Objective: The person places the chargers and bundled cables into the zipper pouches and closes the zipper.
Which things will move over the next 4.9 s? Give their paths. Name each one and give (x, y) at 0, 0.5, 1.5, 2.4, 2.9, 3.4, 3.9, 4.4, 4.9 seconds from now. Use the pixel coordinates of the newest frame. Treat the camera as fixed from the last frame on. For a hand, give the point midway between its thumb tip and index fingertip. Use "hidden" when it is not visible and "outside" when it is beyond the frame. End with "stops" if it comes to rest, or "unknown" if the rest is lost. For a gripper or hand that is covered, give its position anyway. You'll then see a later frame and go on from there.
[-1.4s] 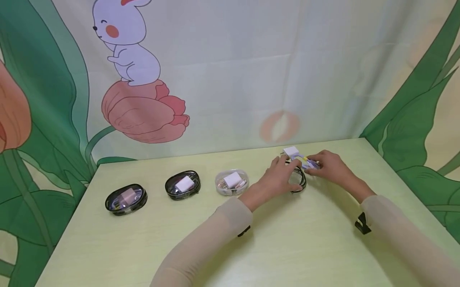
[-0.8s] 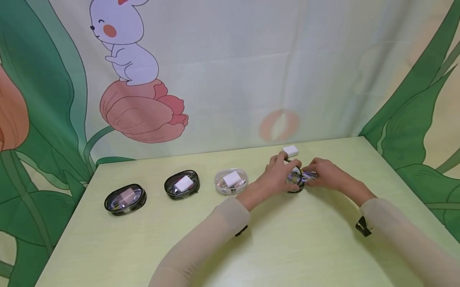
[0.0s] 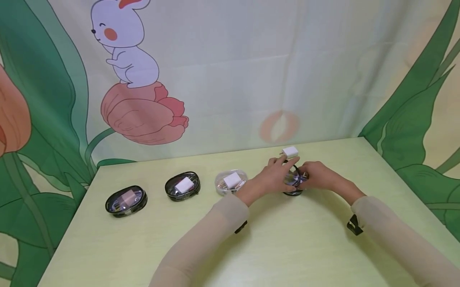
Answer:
white charger: (290, 151) (290, 151) (290, 151) (290, 151) (290, 152) (290, 152) (289, 150) (297, 158) (294, 174)
left hand: (285, 169) (283, 178) (282, 175) stops
right hand: (285, 178) (287, 177) (283, 177) (281, 170) (282, 150) (279, 150) (278, 150) (285, 157) (283, 171)

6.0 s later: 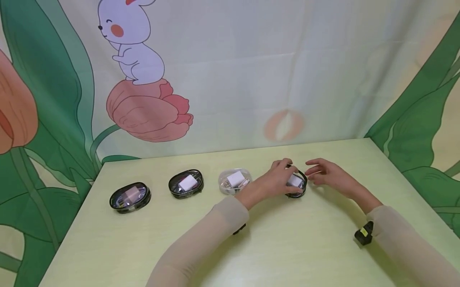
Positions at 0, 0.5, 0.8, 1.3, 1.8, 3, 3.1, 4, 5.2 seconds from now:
left hand: (287, 177) (280, 180) (279, 181) (281, 180) (284, 180) (275, 181) (276, 181) (280, 184) (281, 180)
right hand: (294, 167) (298, 182) (293, 188) (290, 188) (292, 186) (293, 178) stops

